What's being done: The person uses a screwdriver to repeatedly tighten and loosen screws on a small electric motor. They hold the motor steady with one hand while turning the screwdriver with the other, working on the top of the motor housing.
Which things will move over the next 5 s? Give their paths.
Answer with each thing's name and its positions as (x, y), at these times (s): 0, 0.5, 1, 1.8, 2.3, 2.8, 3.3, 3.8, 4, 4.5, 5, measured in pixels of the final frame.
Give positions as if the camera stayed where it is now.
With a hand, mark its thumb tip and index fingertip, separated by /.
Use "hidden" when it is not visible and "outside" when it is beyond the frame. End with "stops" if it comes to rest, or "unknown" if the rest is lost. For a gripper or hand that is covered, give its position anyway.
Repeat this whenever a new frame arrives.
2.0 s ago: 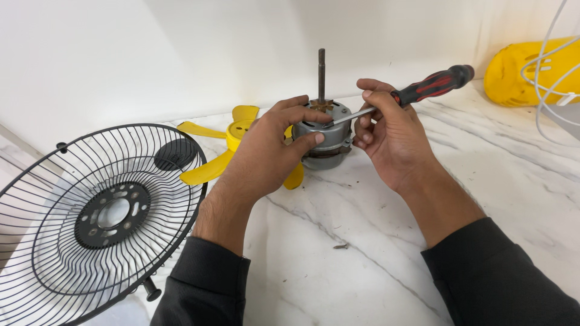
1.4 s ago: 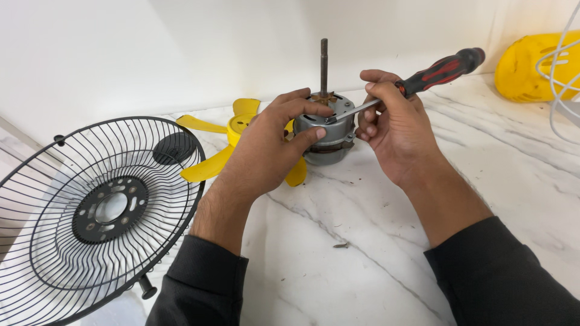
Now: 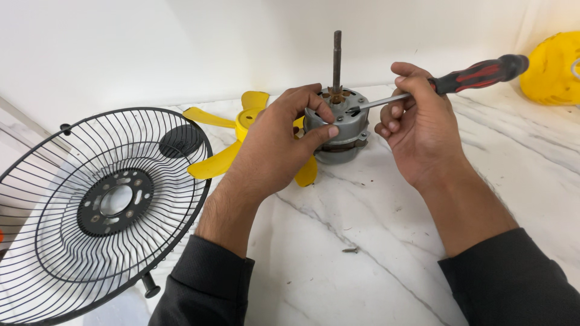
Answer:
red and black screwdriver: (444, 85) (446, 85) (443, 86) (449, 84) (445, 80) (445, 82) (440, 80) (451, 76) (448, 71) (446, 23) (408, 14)
left hand: (336, 135)/(324, 124) (339, 133)/(344, 108) (338, 135)/(330, 120) (340, 133)/(343, 110) (339, 129)/(329, 114) (342, 119)/(341, 110) (346, 125)/(342, 114) (348, 129)/(337, 115) (345, 128)/(345, 117) (341, 129)/(344, 117) (340, 129)/(339, 115)
right hand: (401, 80)/(393, 68) (405, 80)/(397, 68) (400, 82)/(395, 70) (405, 80)/(398, 67) (400, 79)/(393, 66) (401, 79)/(394, 68) (394, 82)/(387, 71) (409, 77)/(401, 67) (416, 61)/(410, 53) (411, 37)/(408, 12) (377, 23)/outside

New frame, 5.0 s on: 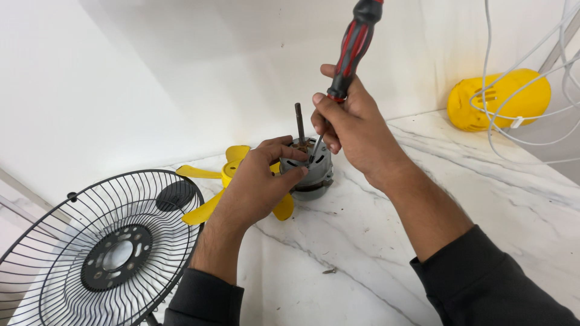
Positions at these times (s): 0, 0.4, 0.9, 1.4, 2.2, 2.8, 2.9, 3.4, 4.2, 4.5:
red and black screwdriver: (340, 86) (332, 88) (315, 88) (300, 89) (332, 81) (321, 84) (320, 84) (316, 85) (310, 86) (305, 85)
right hand: (317, 96)/(321, 71) (309, 100)/(314, 75) (297, 103)/(305, 107) (289, 110)/(292, 103) (312, 93)/(325, 69) (303, 102)/(315, 70) (302, 101)/(313, 69) (299, 105)/(312, 67) (296, 103)/(313, 88) (299, 99)/(303, 91)

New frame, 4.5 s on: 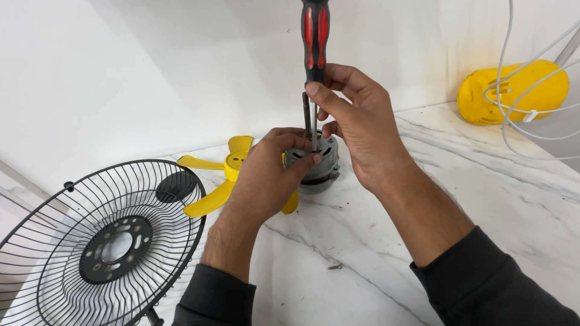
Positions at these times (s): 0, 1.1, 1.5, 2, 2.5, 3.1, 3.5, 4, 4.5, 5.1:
red and black screwdriver: (314, 72) (316, 73) (335, 75) (382, 89) (346, 118) (340, 123) (338, 126) stops
right hand: (308, 87)/(311, 79) (309, 87)/(317, 80) (318, 84)/(323, 79) (371, 92)/(367, 94) (341, 119)/(334, 124) (335, 126)/(331, 130) (331, 130)/(330, 134) stops

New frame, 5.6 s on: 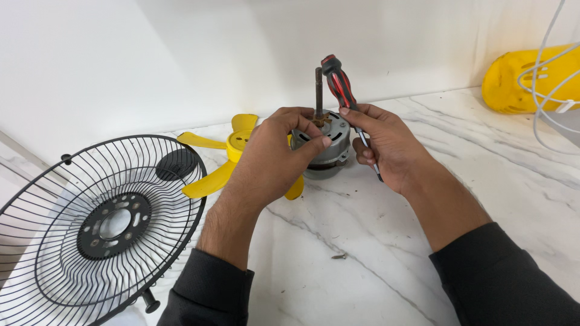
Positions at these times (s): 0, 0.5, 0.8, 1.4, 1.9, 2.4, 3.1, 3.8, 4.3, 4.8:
red and black screwdriver: (350, 109) (349, 108) (351, 109) (350, 108) (351, 108) (402, 58) (376, 41) (352, 42) (342, 41) (334, 38)
left hand: (326, 142)/(316, 142) (327, 141)/(322, 137) (322, 140)/(326, 131) (324, 146)/(324, 138) (322, 142)/(324, 135) (323, 144)/(325, 135) (321, 142)/(322, 133) (324, 147)/(320, 137) stops
right hand: (342, 111)/(341, 117) (342, 111)/(343, 116) (343, 112)/(341, 116) (342, 111)/(341, 116) (343, 110)/(342, 116) (412, 44)/(389, 57) (385, 29)/(377, 45) (354, 37)/(351, 46) (340, 41)/(339, 47) (330, 48)/(335, 44)

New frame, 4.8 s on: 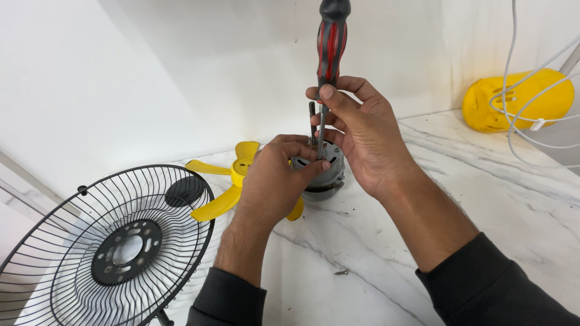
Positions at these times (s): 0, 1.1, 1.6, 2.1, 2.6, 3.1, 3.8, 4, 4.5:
red and black screwdriver: (327, 79) (319, 85) (327, 82) (333, 80) (337, 82) (329, 83) (315, 89) (321, 86) (325, 86)
right hand: (324, 89)/(328, 83) (323, 92)/(315, 87) (326, 87)/(319, 86) (322, 89)/(317, 87) (330, 87)/(330, 91) (334, 84)/(329, 89) (301, 112)/(312, 88) (309, 105)/(315, 92) (310, 108)/(324, 89)

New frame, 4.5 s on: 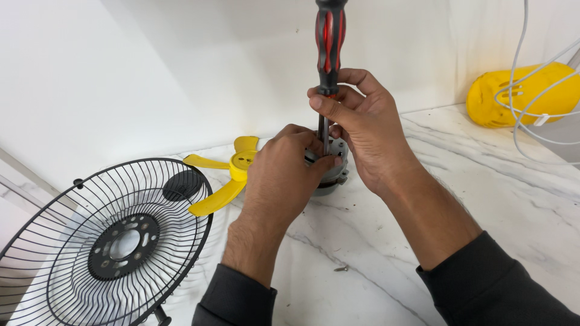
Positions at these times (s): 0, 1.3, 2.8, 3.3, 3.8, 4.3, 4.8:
red and black screwdriver: (328, 77) (378, 65) (362, 89) (365, 70) (348, 74) (339, 75) (338, 75)
left hand: (336, 162)/(317, 158) (327, 161)/(313, 160) (326, 161)/(318, 160) (328, 165)/(320, 159) (328, 167)/(325, 154) (324, 157)/(325, 153) (328, 160)/(319, 158)
right hand: (312, 100)/(327, 81) (355, 77)/(360, 58) (358, 96)/(357, 97) (356, 82)/(356, 77) (340, 88)/(340, 80) (326, 96)/(326, 83) (327, 96)/(335, 80)

